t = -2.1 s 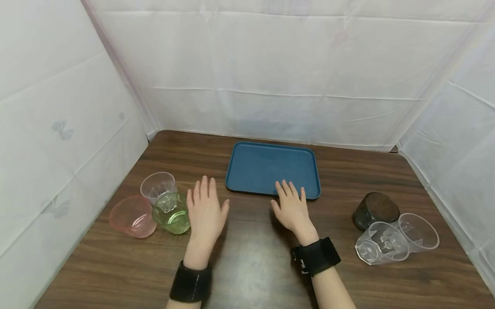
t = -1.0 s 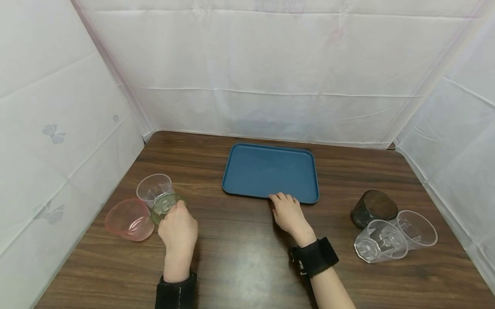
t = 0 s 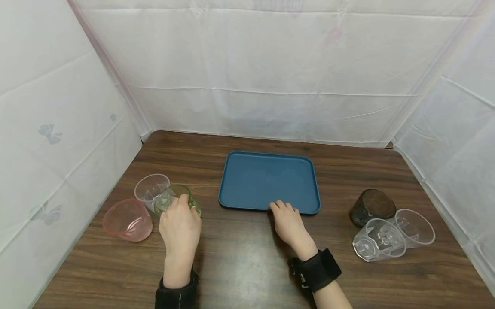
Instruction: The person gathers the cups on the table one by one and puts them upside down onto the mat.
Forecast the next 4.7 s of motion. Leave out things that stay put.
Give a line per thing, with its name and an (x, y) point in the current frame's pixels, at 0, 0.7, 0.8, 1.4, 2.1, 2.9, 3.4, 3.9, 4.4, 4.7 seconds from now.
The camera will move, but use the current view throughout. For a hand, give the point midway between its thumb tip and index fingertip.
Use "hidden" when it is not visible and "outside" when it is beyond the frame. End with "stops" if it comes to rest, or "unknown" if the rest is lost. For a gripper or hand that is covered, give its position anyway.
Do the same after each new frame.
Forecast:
blue rectangular tray: (269, 182) (270, 192) (270, 194) (270, 199) (272, 211) stops
green translucent cup: (177, 204) (184, 199) (184, 200) (194, 194) (211, 192) (239, 195) (245, 196) (253, 188) (261, 182) (260, 180)
left hand: (183, 207) (187, 203) (188, 203) (197, 197) (212, 197) (238, 205) (243, 206) (249, 197) (246, 189) (244, 187)
right hand: (266, 214) (266, 223) (266, 225) (267, 233) (267, 246) (251, 218) (251, 206) (259, 194) (265, 189) (264, 188)

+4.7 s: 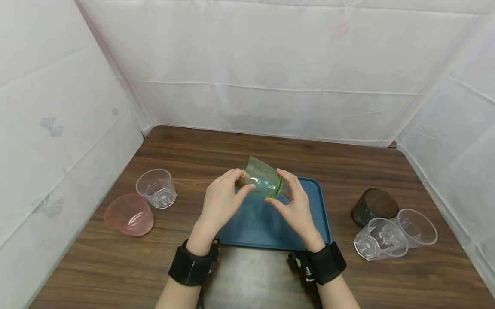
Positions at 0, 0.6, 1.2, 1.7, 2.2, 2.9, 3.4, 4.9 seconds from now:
green translucent cup: (263, 178) (265, 177) (266, 177) (265, 179) (264, 179) (266, 180) (268, 180) (272, 183)
right hand: (266, 186) (272, 187) (274, 188) (274, 187) (272, 186) (276, 188) (276, 187) (280, 188)

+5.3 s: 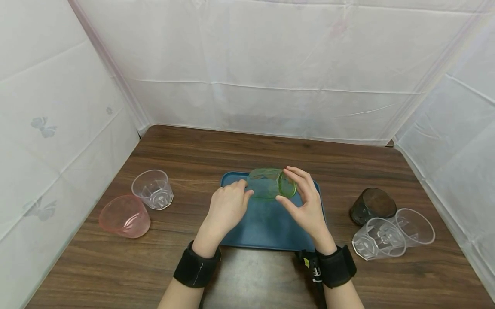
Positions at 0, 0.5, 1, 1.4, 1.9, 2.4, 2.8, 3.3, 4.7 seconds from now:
green translucent cup: (271, 184) (274, 184) (275, 186) (277, 187) (279, 190) (279, 190) (281, 191) (285, 191) (295, 190)
left hand: (244, 193) (246, 196) (247, 199) (249, 202) (251, 204) (252, 205) (248, 202) (232, 190) (147, 180)
right hand: (276, 186) (278, 186) (278, 186) (279, 185) (278, 187) (278, 187) (277, 187) (279, 186) (287, 181)

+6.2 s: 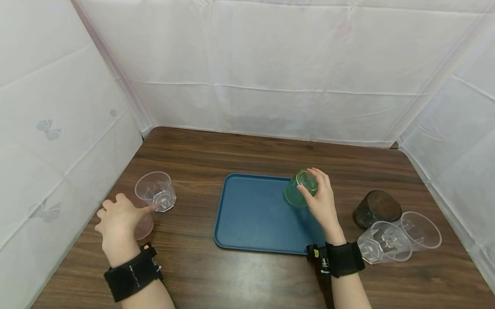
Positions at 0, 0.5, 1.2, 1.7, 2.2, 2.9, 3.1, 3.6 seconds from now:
pink translucent cup: (130, 219) (132, 219) (133, 220) (134, 221) (135, 221) (141, 219) (146, 219) (158, 216)
left hand: (131, 204) (132, 206) (133, 207) (134, 208) (136, 209) (142, 209) (148, 210) (162, 205)

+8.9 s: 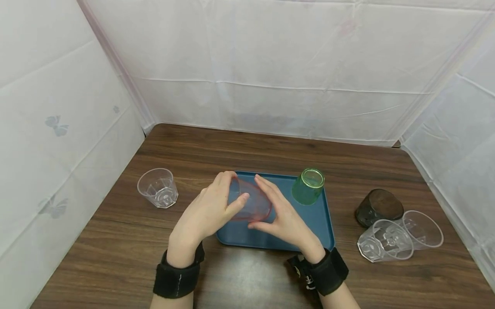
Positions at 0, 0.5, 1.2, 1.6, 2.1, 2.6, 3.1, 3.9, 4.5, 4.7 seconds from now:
pink translucent cup: (250, 200) (250, 200) (253, 200) (254, 199) (254, 197) (255, 196) (257, 196) (260, 196) stops
right hand: (247, 204) (246, 204) (249, 205) (250, 204) (252, 203) (257, 200) (258, 200) unknown

